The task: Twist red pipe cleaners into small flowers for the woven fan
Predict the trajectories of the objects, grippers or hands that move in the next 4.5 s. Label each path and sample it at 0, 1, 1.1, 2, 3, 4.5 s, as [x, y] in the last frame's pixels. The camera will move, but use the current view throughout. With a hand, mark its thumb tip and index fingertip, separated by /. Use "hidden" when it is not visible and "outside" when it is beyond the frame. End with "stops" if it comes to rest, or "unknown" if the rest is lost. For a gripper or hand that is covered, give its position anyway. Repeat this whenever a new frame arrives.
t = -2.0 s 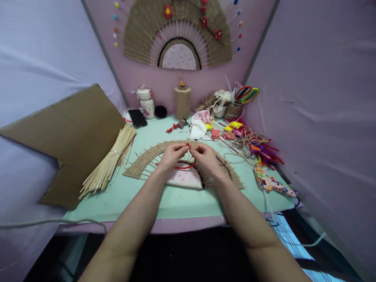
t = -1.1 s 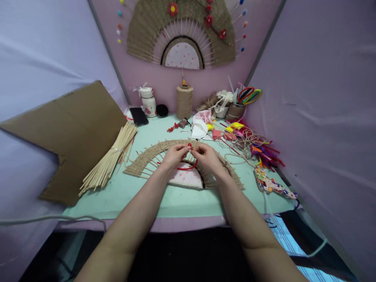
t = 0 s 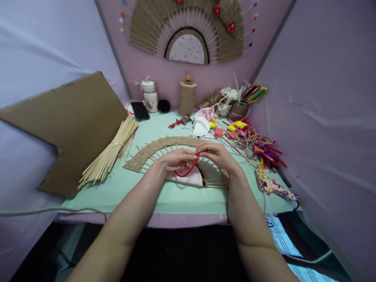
red pipe cleaner: [197, 157] [198, 158] [198, 155] [198, 154] [195, 146] [194, 145]
left hand: [198, 158]/[197, 159] [198, 155]/[199, 158] [198, 156]/[200, 160] [197, 155]/[198, 158] [197, 145]/[195, 146] [196, 147]/[192, 144]

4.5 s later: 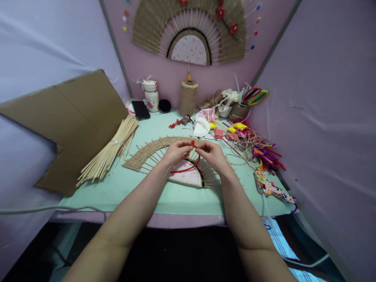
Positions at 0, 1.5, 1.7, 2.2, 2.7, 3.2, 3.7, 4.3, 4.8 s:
left hand: [196, 148]/[193, 145] [197, 146]/[196, 147] [198, 148]/[197, 149] [197, 150]/[199, 151] [194, 151]/[197, 150] [196, 148]/[194, 151] [195, 147]/[192, 149] stops
right hand: [195, 149]/[198, 151] [197, 145]/[195, 146] [197, 145]/[197, 147] [198, 148]/[197, 147] [199, 149]/[197, 148] [198, 146]/[199, 143] [197, 146]/[199, 145] [197, 146]/[199, 143] [196, 147]/[194, 145]

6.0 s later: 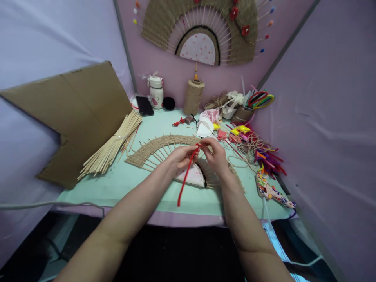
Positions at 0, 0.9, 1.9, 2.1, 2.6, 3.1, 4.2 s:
red pipe cleaner: [195, 151] [195, 159] [200, 151] stops
left hand: [198, 144]/[197, 145] [199, 156]/[198, 159] [204, 150]/[202, 151] [203, 149]/[202, 150] [205, 152]/[204, 153] [206, 150]/[204, 151] [202, 148]/[201, 149]
right hand: [203, 146]/[201, 143] [202, 155]/[201, 157] [203, 150]/[205, 152] [204, 147]/[204, 149] [204, 151]/[205, 154] stops

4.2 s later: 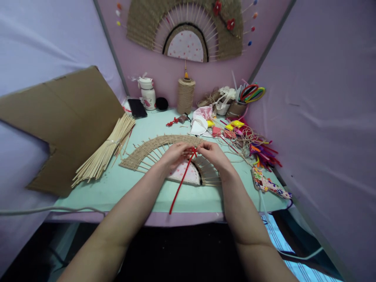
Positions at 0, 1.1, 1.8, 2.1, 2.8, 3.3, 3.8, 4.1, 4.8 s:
right hand: [197, 149]/[197, 152] [195, 147]/[194, 148] [195, 146]/[194, 147] [195, 145]/[193, 147] [195, 145]/[193, 145] [196, 144]/[195, 146] [196, 143]/[196, 144] [195, 143]/[196, 144] [193, 146]/[195, 148]

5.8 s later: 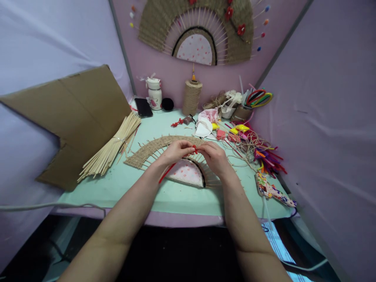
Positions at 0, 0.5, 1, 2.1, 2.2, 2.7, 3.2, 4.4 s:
right hand: [198, 150]/[194, 151] [198, 150]/[198, 155] [203, 147]/[204, 153] unknown

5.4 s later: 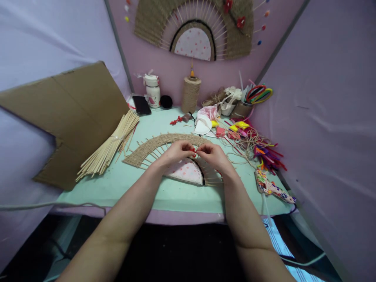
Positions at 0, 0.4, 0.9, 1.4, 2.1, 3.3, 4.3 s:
red pipe cleaner: [194, 153] [195, 152] [196, 144] [201, 143] [202, 143] [197, 147] [195, 148]
left hand: [196, 153]/[195, 153] [193, 150]/[194, 151] [197, 144]/[195, 145] [200, 143]/[198, 142] [200, 144]/[200, 142] [201, 149]/[197, 148] [196, 150]/[198, 148]
right hand: [197, 152]/[196, 153] [198, 154]/[197, 155] [202, 145]/[199, 145] [203, 142]/[203, 141] [203, 142]/[203, 141] [201, 147]/[197, 147] [200, 148]/[200, 151]

